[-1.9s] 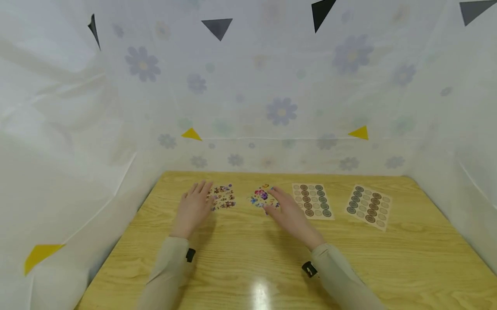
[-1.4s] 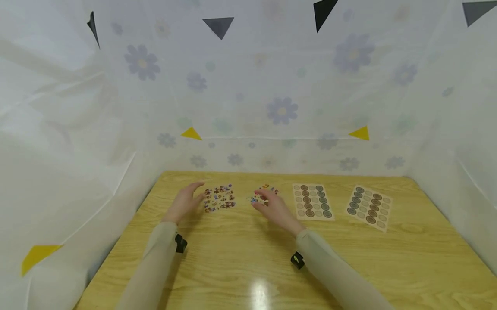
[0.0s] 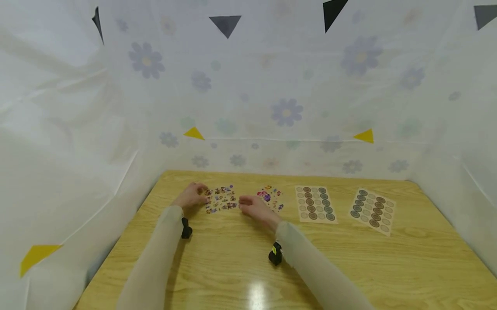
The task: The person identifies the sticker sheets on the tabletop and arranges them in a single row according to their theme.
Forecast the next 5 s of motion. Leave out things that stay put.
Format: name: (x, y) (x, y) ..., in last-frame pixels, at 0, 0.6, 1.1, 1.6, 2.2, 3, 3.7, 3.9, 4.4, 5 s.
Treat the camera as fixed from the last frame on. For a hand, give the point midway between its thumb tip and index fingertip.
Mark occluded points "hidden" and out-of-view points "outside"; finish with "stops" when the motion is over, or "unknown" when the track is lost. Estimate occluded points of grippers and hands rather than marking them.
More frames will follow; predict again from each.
clear sticker sheet with small brown cartoon animals: (221, 199) (221, 198) (221, 198) (219, 201) (221, 202) (234, 215) (237, 245) (237, 252) (235, 259) (235, 259)
left hand: (210, 194) (212, 196) (212, 196) (211, 194) (213, 191) (222, 200) (225, 227) (225, 232) (224, 239) (225, 242)
right hand: (242, 201) (241, 202) (240, 203) (241, 204) (239, 204) (255, 222) (259, 256) (259, 264) (257, 274) (259, 275)

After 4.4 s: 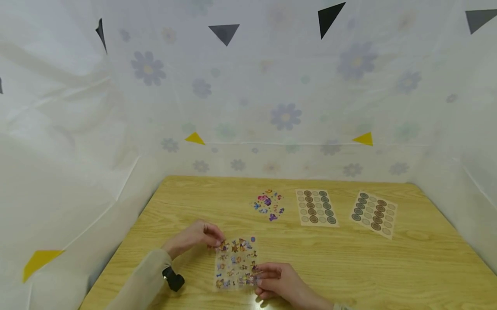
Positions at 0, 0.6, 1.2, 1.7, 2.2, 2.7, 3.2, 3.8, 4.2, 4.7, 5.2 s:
left hand: (225, 243) (225, 245) (224, 244) (224, 244) (222, 245) (224, 245) (223, 243) (228, 230) (235, 222) (244, 210) (248, 205)
right hand: (257, 278) (260, 279) (264, 283) (256, 306) unknown

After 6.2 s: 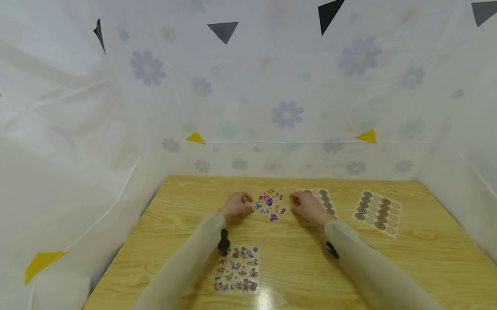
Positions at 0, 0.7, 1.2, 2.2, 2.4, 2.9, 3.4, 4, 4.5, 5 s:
clear sticker sheet with colorful ponies: (270, 204) (270, 204) (270, 204) (271, 203) (271, 203) (273, 207) (280, 216) (285, 235) (292, 251) (291, 260)
left hand: (255, 205) (255, 206) (256, 206) (256, 207) (255, 207) (256, 211) (261, 227) (268, 252) (277, 274) (276, 282)
right hand: (292, 202) (293, 202) (292, 203) (292, 201) (291, 200) (296, 199) (300, 202) (304, 216) (307, 230) (307, 239)

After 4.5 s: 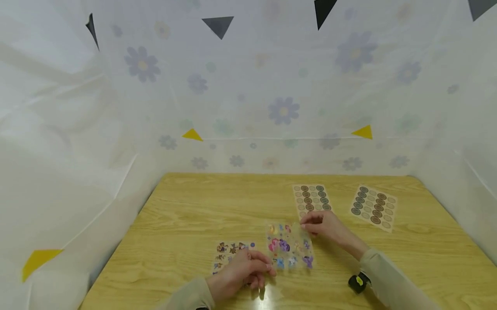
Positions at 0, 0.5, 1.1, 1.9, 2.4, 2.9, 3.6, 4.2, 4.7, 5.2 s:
clear sticker sheet with colorful ponies: (289, 246) (287, 255) (288, 261) (288, 263) (286, 265) stops
left hand: (274, 269) (272, 277) (273, 282) (272, 286) (277, 309) (272, 302) (271, 303) (270, 304) (269, 284) (279, 269)
right hand: (304, 226) (304, 235) (304, 240) (304, 242) (303, 243) (302, 244) (306, 248) (306, 258) (310, 243) (318, 230)

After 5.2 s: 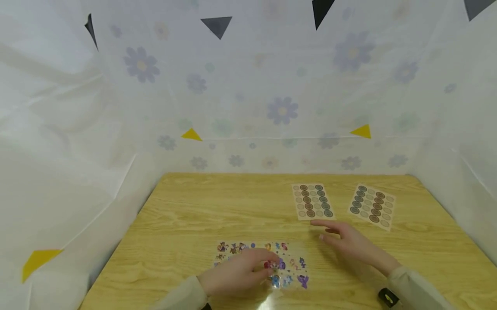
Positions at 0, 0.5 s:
left hand: (279, 267) (283, 245)
right hand: (318, 229) (325, 214)

